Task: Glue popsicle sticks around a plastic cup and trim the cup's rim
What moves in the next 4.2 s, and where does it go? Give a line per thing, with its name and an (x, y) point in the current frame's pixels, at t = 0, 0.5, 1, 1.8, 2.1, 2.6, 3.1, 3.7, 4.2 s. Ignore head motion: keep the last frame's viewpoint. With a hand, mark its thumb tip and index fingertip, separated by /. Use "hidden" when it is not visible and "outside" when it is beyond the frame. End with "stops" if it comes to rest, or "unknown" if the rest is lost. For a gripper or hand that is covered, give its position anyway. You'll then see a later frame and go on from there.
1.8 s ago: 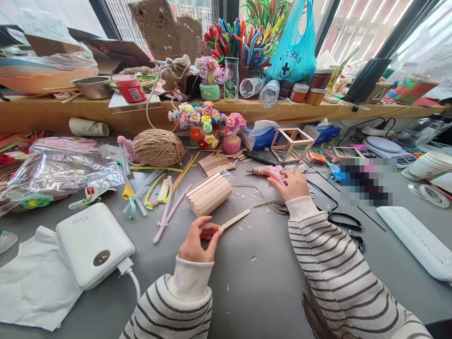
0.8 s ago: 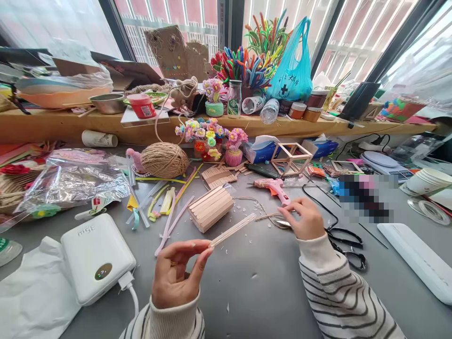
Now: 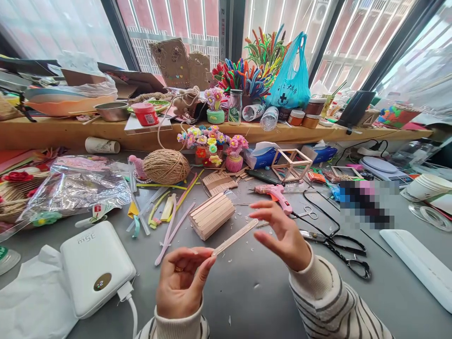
wooden popsicle stick: (235, 237) (247, 244) (249, 240) (244, 250) (242, 253) (242, 254) (243, 254) (213, 256) (232, 268)
left hand: (212, 257)/(193, 256) (221, 263)/(203, 262) (223, 258)/(207, 255) (230, 264)/(212, 252) (237, 264)/(220, 246) (236, 261)/(225, 241) (239, 259)/(227, 241) (211, 266)/(217, 241) (233, 268)/(243, 254)
right hand: (257, 232)/(252, 218) (260, 245)/(253, 229) (259, 237)/(256, 232) (254, 247)/(251, 242) (251, 250)/(249, 245) (250, 251)/(248, 245) (251, 255)/(247, 242) (290, 210)/(293, 198) (245, 253)/(232, 243)

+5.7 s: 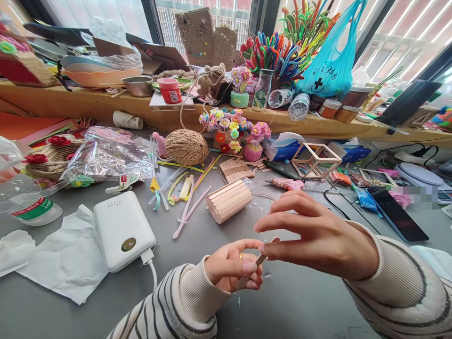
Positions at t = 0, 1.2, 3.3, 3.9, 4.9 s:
wooden popsicle stick: (256, 265) (278, 198) (305, 145) (273, 174) (241, 212)
plastic cup covered in popsicle sticks: (230, 201) (230, 201) (230, 201) (236, 206) (240, 214)
left hand: (255, 269)/(265, 248) (260, 240)/(254, 239) (162, 225)/(127, 193) (229, 216)/(222, 196) (235, 228)/(230, 198)
right hand: (274, 249)/(268, 254) (299, 197)/(298, 192) (319, 152)/(322, 149) (290, 180)/(290, 175) (260, 218)/(258, 215)

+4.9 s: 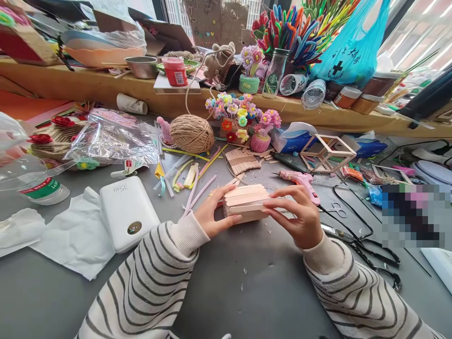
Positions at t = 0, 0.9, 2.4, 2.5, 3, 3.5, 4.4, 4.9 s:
left hand: (241, 217)/(235, 187) (237, 204)/(235, 188) (237, 203)/(236, 189) (237, 202)/(235, 188) (234, 200)/(235, 187) (236, 201)/(236, 188) (238, 198)/(234, 185) (241, 207)/(234, 184)
right hand: (267, 208)/(265, 205) (265, 205)/(262, 201) (266, 204)/(267, 196) (266, 204)/(267, 196) (263, 204)/(264, 195) (260, 203)/(263, 196) (241, 231)/(242, 199) (242, 231)/(242, 200)

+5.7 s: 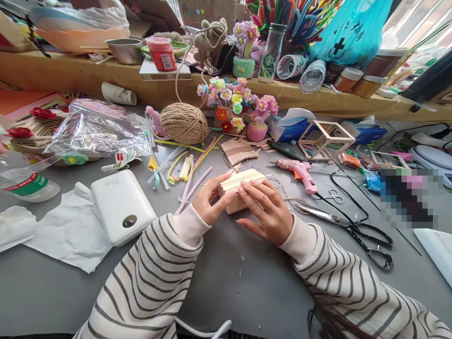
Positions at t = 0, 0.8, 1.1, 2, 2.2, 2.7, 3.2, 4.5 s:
left hand: (233, 193)/(229, 175) (230, 199)/(222, 170) (227, 193)/(222, 167) (231, 196)/(220, 170) (232, 195)/(221, 170) (231, 194)/(221, 169) (228, 192)/(222, 170) (230, 190)/(225, 171)
right hand: (238, 222)/(237, 192) (282, 185)/(273, 185) (285, 191)/(275, 188) (269, 197)/(269, 197) (269, 196)/(270, 197) (269, 195)/(270, 198) (270, 194)/(271, 197) (278, 186)/(269, 191)

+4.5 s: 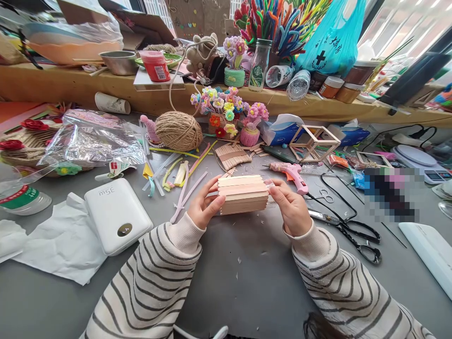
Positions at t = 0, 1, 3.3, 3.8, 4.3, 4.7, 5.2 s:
plastic cup covered in popsicle sticks: (243, 194) (243, 193) (243, 191) (241, 194) (248, 186) (245, 191) (249, 192)
right hand: (270, 189)/(262, 194) (263, 198)/(265, 202) (271, 180)/(245, 166) (272, 185)/(246, 168) (274, 172)/(246, 170) (249, 179)/(242, 170) (257, 177)/(250, 170)

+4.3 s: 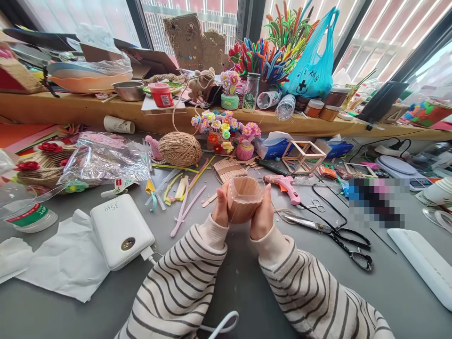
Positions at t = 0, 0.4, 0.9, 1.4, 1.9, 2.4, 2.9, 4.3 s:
plastic cup covered in popsicle sticks: (244, 199) (241, 203) (245, 204) (247, 182) (230, 170) (217, 169) (236, 175) (228, 202)
right hand: (267, 184)/(243, 184) (245, 192)/(238, 184) (251, 190)/(245, 183) (264, 178)/(257, 173) (270, 185)/(270, 178) (293, 199)/(292, 195) (281, 192)/(283, 179) (230, 202)/(229, 183)

